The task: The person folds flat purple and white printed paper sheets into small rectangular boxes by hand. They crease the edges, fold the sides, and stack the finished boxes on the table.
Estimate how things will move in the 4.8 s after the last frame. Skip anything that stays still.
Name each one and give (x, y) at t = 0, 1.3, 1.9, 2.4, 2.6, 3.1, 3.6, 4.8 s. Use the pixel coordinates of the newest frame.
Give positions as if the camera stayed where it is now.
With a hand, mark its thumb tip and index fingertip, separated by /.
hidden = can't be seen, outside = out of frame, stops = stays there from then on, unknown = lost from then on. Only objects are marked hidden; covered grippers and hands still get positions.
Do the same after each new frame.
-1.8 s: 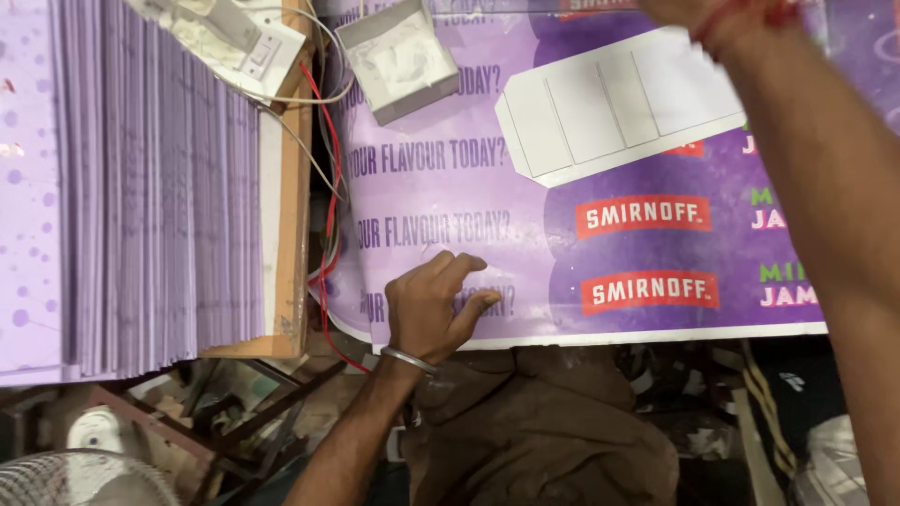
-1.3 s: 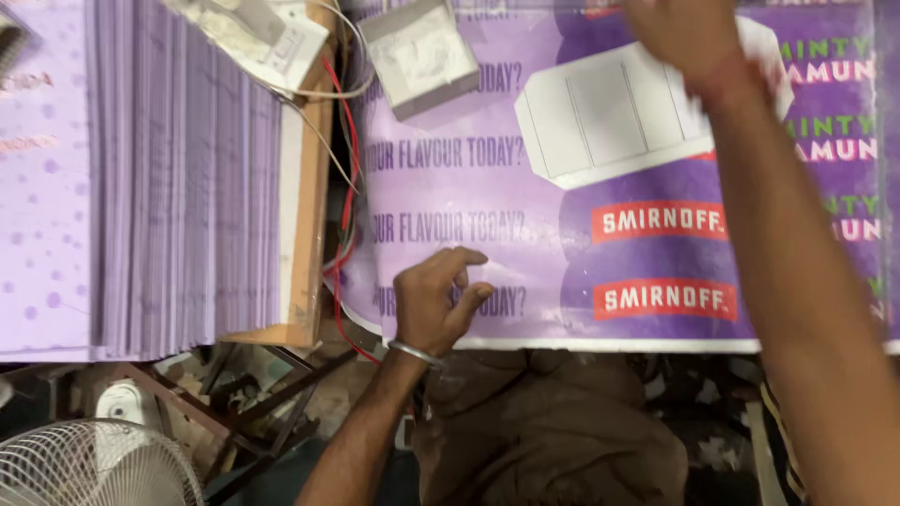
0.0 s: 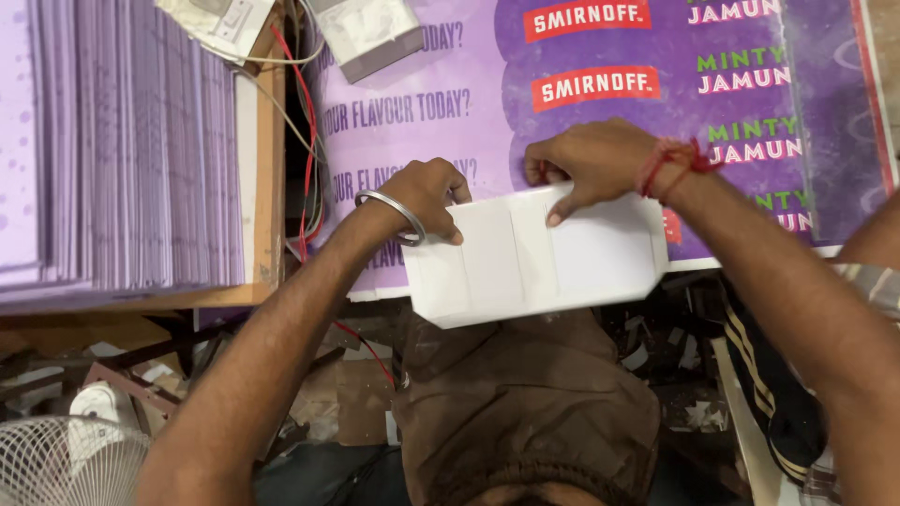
purple-edged paper box sheet with white panels: (537, 253) (512, 213) (516, 226) (529, 231) (525, 230) (505, 238) (542, 251) (523, 251)
left hand: (455, 243)/(458, 212) (448, 212)/(442, 179) (504, 233)/(449, 169) (483, 232)/(425, 183) (526, 243)/(500, 193) (494, 315)/(444, 283) (450, 285)/(443, 243) (537, 283)/(470, 217)
right hand: (553, 231)/(547, 184) (555, 199)/(546, 178) (571, 235)/(543, 196) (554, 234)/(555, 196) (547, 233)/(554, 193) (544, 253)/(549, 235) (617, 239)/(618, 171) (569, 244)/(559, 221)

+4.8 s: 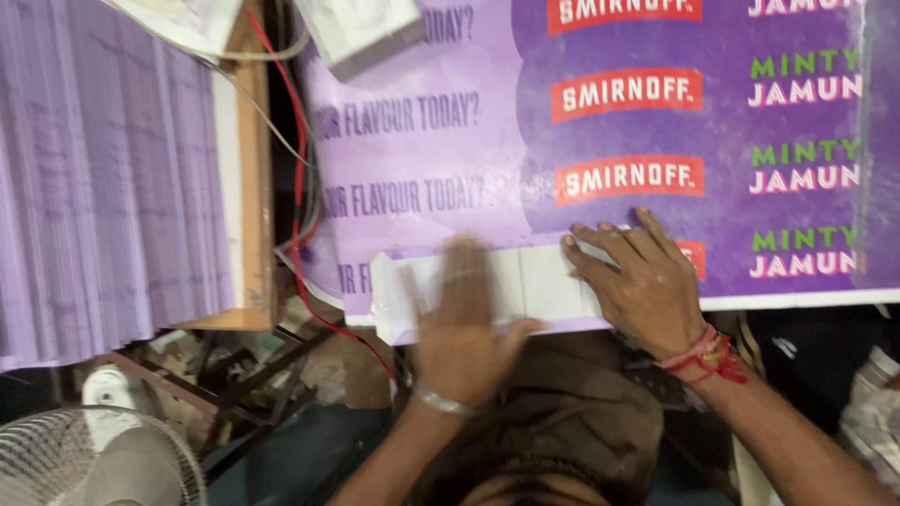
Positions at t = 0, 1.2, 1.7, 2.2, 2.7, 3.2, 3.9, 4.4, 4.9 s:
purple-edged paper box sheet with white panels: (526, 288) (566, 255) (566, 251) (557, 253) (565, 262) (566, 265) (562, 272) (561, 282) (569, 298)
left hand: (540, 316)/(467, 239) (534, 207)/(543, 131) (538, 169)/(566, 80) (544, 165)/(562, 61) (539, 170)/(574, 82) (553, 180)/(521, 127) (537, 177)/(522, 170) (532, 211)/(505, 149) (514, 361)/(506, 317)
right hand: (577, 267)/(568, 241) (614, 200)/(621, 184) (603, 206)/(655, 132) (594, 210)/(656, 119) (599, 211)/(627, 122) (599, 211)/(666, 96) (593, 187)/(597, 158) (598, 187)/(603, 177) (618, 201)/(639, 154)

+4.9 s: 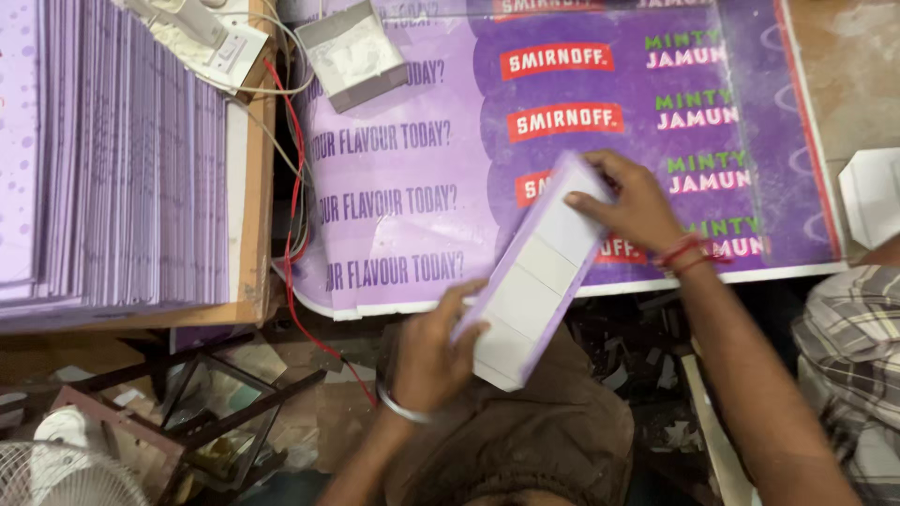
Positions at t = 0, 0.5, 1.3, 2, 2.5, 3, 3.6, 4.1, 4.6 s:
purple-edged paper box sheet with white panels: (536, 270) (543, 231) (539, 249) (541, 258) (527, 277) (527, 275) (525, 286) (530, 294) (542, 305)
left hand: (489, 317)/(480, 270) (532, 295)/(514, 226) (513, 206)/(541, 98) (522, 207)/(541, 97) (501, 204)/(502, 171) (493, 209)/(493, 174) (535, 257)/(513, 176) (514, 216)/(504, 183) (532, 240)/(512, 201)
right hand: (573, 195)/(586, 160) (569, 347)/(573, 341) (578, 208)/(599, 164) (580, 211)/(598, 166) (545, 217)/(552, 160) (543, 222)/(553, 178) (545, 215)/(551, 203) (542, 223)/(546, 185) (536, 229)/(534, 198)

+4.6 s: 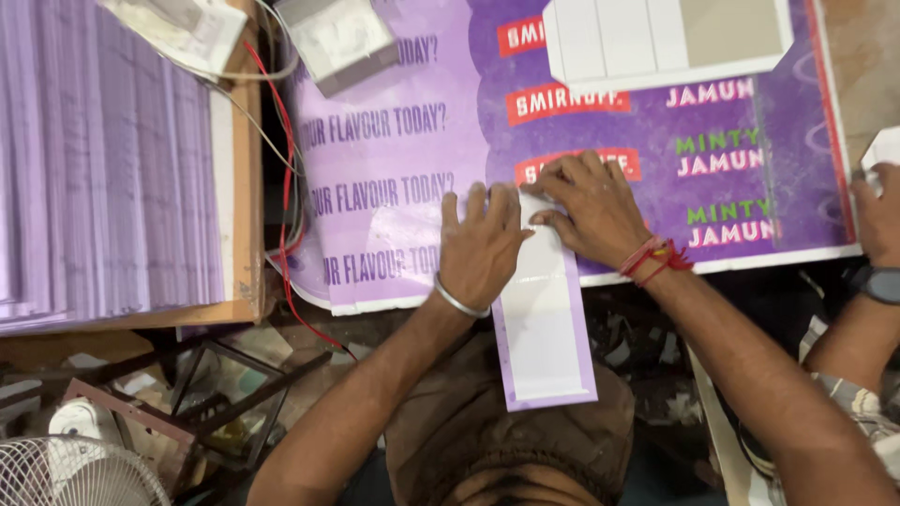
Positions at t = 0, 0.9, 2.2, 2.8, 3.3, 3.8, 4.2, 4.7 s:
purple-edged paper box sheet with one grey panel: (668, 34) (668, 34) (668, 34) (668, 34) (637, 9) (558, 205) (538, 278) (503, 292)
left hand: (530, 232)/(508, 192) (532, 350)/(525, 273) (454, 182)/(442, 169) (445, 179)/(428, 171) (448, 185)/(433, 180) (472, 245)/(443, 210) (487, 287)/(464, 199) (437, 275)/(441, 248)

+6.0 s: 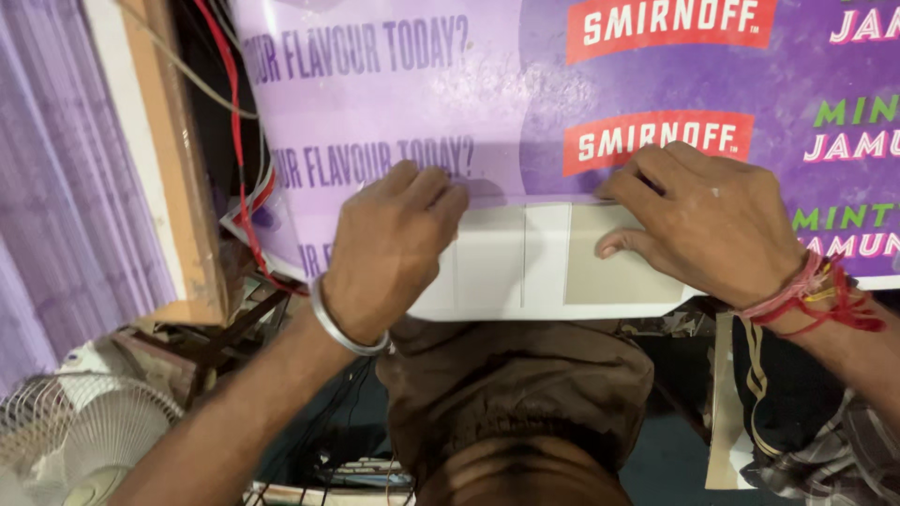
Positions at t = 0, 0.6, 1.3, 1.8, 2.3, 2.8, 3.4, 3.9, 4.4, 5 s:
purple-edged paper box sheet with one grey panel: (546, 260) (577, 259) (572, 284) (496, 284) (525, 276) (520, 266) (518, 259) (503, 277) (497, 269) (503, 250)
left hand: (450, 218)/(452, 199) (633, 283)/(575, 177) (489, 290)/(425, 240) (508, 405)/(433, 350) (437, 279)/(428, 227) (452, 244)/(449, 210) (533, 281)/(455, 199) (466, 264)/(400, 204) (450, 251)/(408, 203) (455, 183)/(356, 72)
right hand: (608, 251)/(621, 199) (633, 240)/(621, 200) (615, 250)/(631, 203) (578, 293)/(575, 260) (665, 250)/(683, 156) (581, 250)/(580, 204) (575, 251)/(561, 212) (579, 256)/(575, 218) (555, 248)/(556, 227) (540, 155)/(547, 84)

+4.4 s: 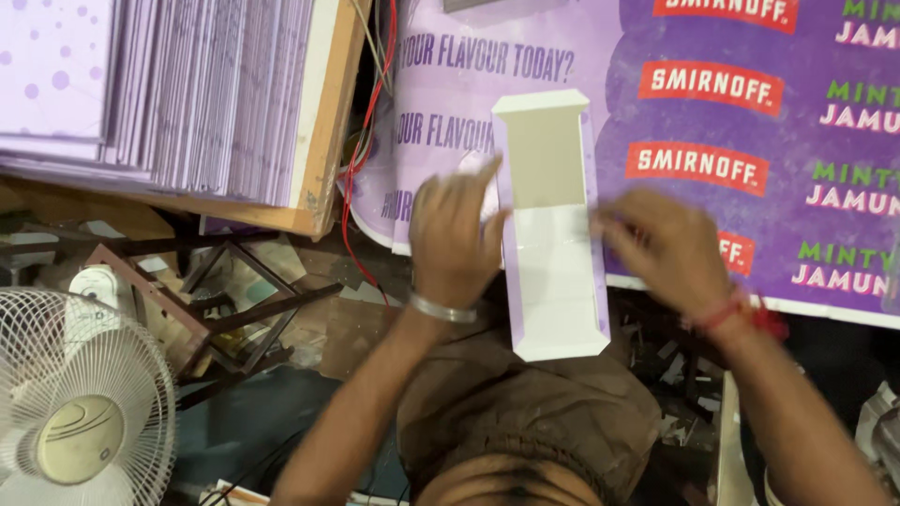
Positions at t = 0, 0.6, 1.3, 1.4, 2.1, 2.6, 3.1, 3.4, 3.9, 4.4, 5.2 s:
purple-edged paper box sheet with one grey panel: (551, 225) (554, 218) (556, 213) (558, 214) (558, 225) (543, 228) (536, 239) (532, 238) (535, 243) (485, 235) (477, 235)
white paper box sheet with three grey panels: hidden hidden hidden hidden (761, 47) (761, 47) (761, 47) (761, 47) (761, 47) (835, 50) (771, 105)
left hand: (510, 211)/(494, 155) (516, 168)/(485, 48) (520, 160)/(496, 37) (518, 162)/(503, 35) (530, 165)/(484, 101) (512, 170)/(501, 125) (513, 173)/(509, 129) (577, 181)/(542, 107) (516, 294)/(468, 251) (437, 286)/(424, 239) (420, 278)/(417, 269)
right hand: (593, 226)/(594, 212) (587, 156)/(600, 103) (590, 155)/(600, 96) (591, 156)/(599, 97) (591, 159)/(618, 98) (578, 165)/(587, 114) (578, 175)/(579, 132) (581, 163)/(576, 133) (583, 170)/(581, 134) (610, 214)/(604, 163) (808, 181)/(650, 186)

